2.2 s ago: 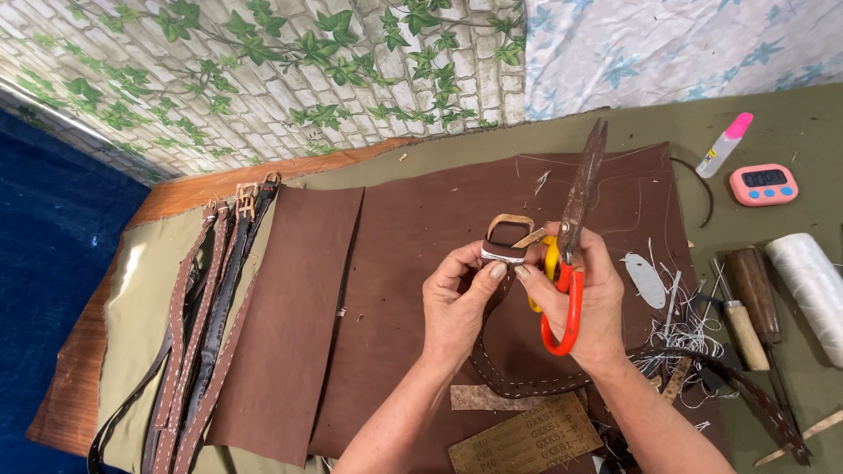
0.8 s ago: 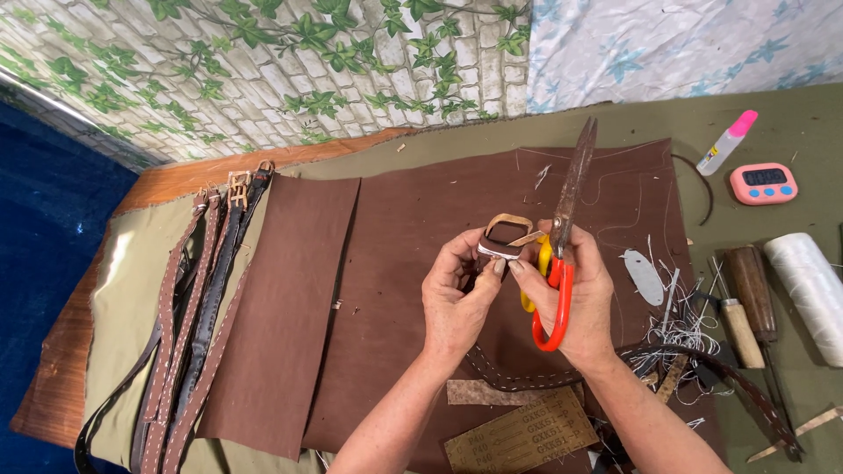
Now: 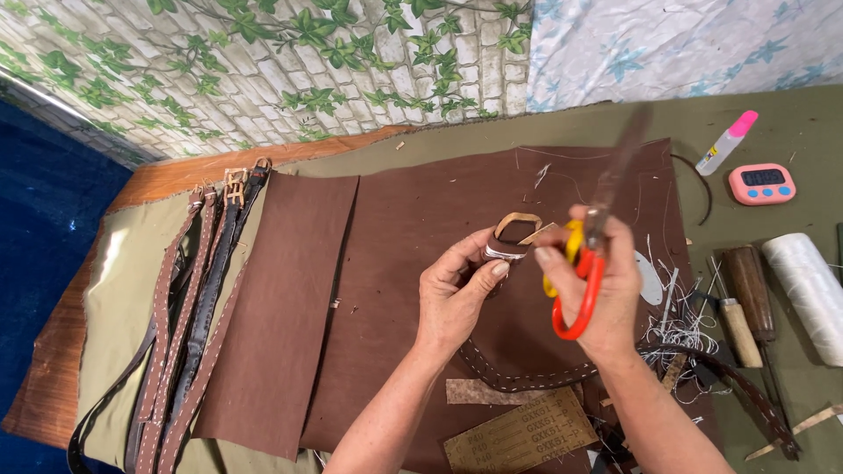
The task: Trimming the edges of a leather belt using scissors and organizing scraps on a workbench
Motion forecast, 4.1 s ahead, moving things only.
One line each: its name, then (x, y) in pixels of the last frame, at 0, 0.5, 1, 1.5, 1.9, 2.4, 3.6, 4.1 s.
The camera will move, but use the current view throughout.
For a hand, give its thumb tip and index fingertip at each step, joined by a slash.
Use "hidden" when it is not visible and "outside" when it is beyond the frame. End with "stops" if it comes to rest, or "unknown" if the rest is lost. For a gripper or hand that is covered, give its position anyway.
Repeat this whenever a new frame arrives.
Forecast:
scissors with red and yellow handles: (591, 237) (611, 231) (584, 246) (579, 242) (578, 243) (566, 240) (550, 232) (535, 244)
left hand: (510, 266)/(494, 231) (519, 273)/(506, 238) (526, 282)/(514, 247) (524, 282)/(512, 250) (514, 272)/(502, 242) (523, 276)/(512, 245) (499, 260)/(489, 236) (493, 238)/(492, 221)
right hand: (537, 249)/(572, 209) (557, 247)/(589, 210) (551, 254)/(575, 217) (542, 255)/(567, 216) (546, 247)/(581, 214) (533, 247)/(568, 213) (507, 256)/(536, 220) (500, 267)/(528, 224)

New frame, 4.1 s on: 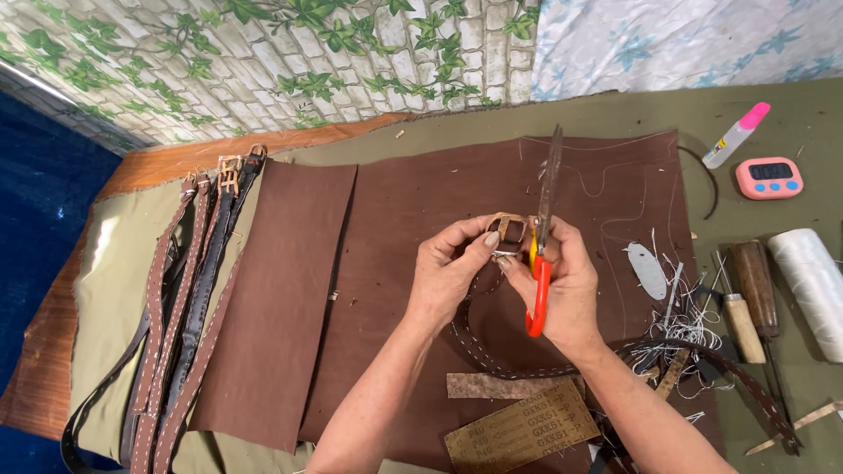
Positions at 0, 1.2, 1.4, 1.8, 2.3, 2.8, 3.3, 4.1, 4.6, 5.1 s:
scissors with red and yellow handles: (541, 238) (536, 235) (525, 228) (525, 231) (520, 245) (515, 252) stops
brown stitched leather belt: (556, 371) (555, 370) (557, 370) (560, 368) (552, 374) (538, 377) (542, 373) (544, 375) (560, 374) (544, 374)
left hand: (499, 232)/(498, 214) (508, 262)/(504, 241) (482, 257)/(479, 254) (420, 245)/(416, 235) (397, 257)/(392, 244) (391, 257)/(390, 253) (390, 255)/(390, 249) (392, 255)/(392, 251) (392, 258)/(393, 245) (393, 253)/(394, 244)
right hand: (505, 261)/(535, 217) (496, 257)/(526, 210) (495, 255)/(519, 214) (523, 261)/(534, 227) (525, 270)/(526, 235) (540, 266)/(544, 243) (811, 216)/(796, 181) (799, 229)/(788, 188) (565, 249)/(561, 236) (445, 312)/(442, 281)

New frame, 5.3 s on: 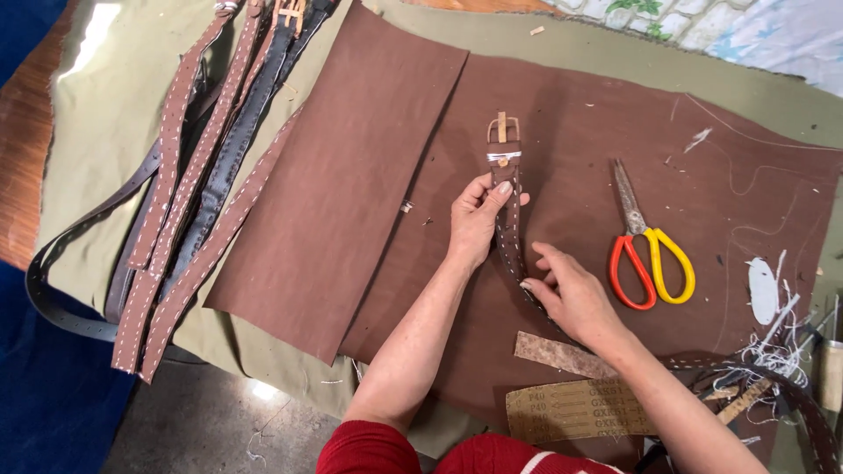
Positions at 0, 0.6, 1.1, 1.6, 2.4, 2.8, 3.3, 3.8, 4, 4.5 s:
brown stitched leather belt: (665, 365) (600, 356) (592, 359) (587, 356) (623, 362) (623, 362) (623, 362) (623, 362) (591, 352) (613, 320)
pink digital timer: outside outside outside outside (758, 303) (755, 297) hidden hidden hidden hidden
left hand: (507, 183)/(508, 174) (503, 186)/(499, 177) (500, 192)/(500, 181) (496, 189)/(496, 179) (680, 277)/(687, 261) (693, 265)/(714, 267) (569, 300)/(574, 288) (506, 254)/(479, 282) (521, 243)/(496, 260) (470, 181)/(481, 194)
right hand: (530, 285)/(534, 245) (653, 306)/(659, 282) outside outside (699, 317)/(811, 276) (712, 307)/(813, 276) unknown

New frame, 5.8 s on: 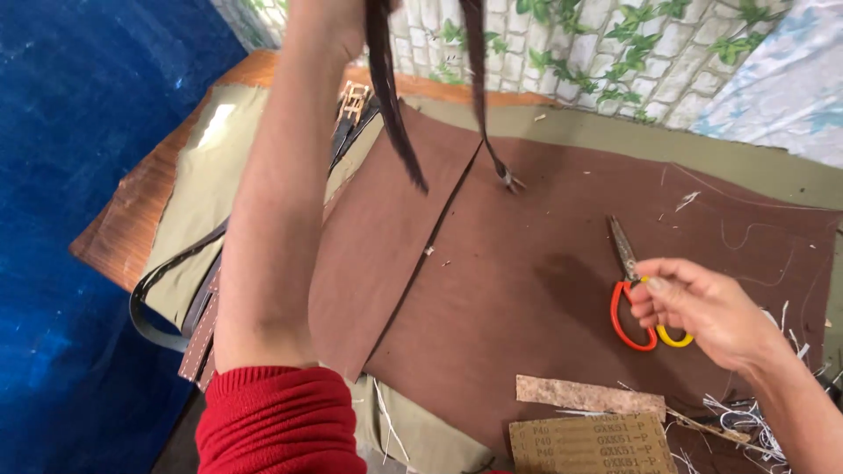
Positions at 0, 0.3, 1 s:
brown stitched leather belt: (472, 20) (319, 11) (253, 248)
left hand: outside/(414, 1) outside (248, 256)/(250, 253)
right hand: (655, 289)/(637, 276) (682, 312)/(663, 304) (650, 322)/(633, 314)

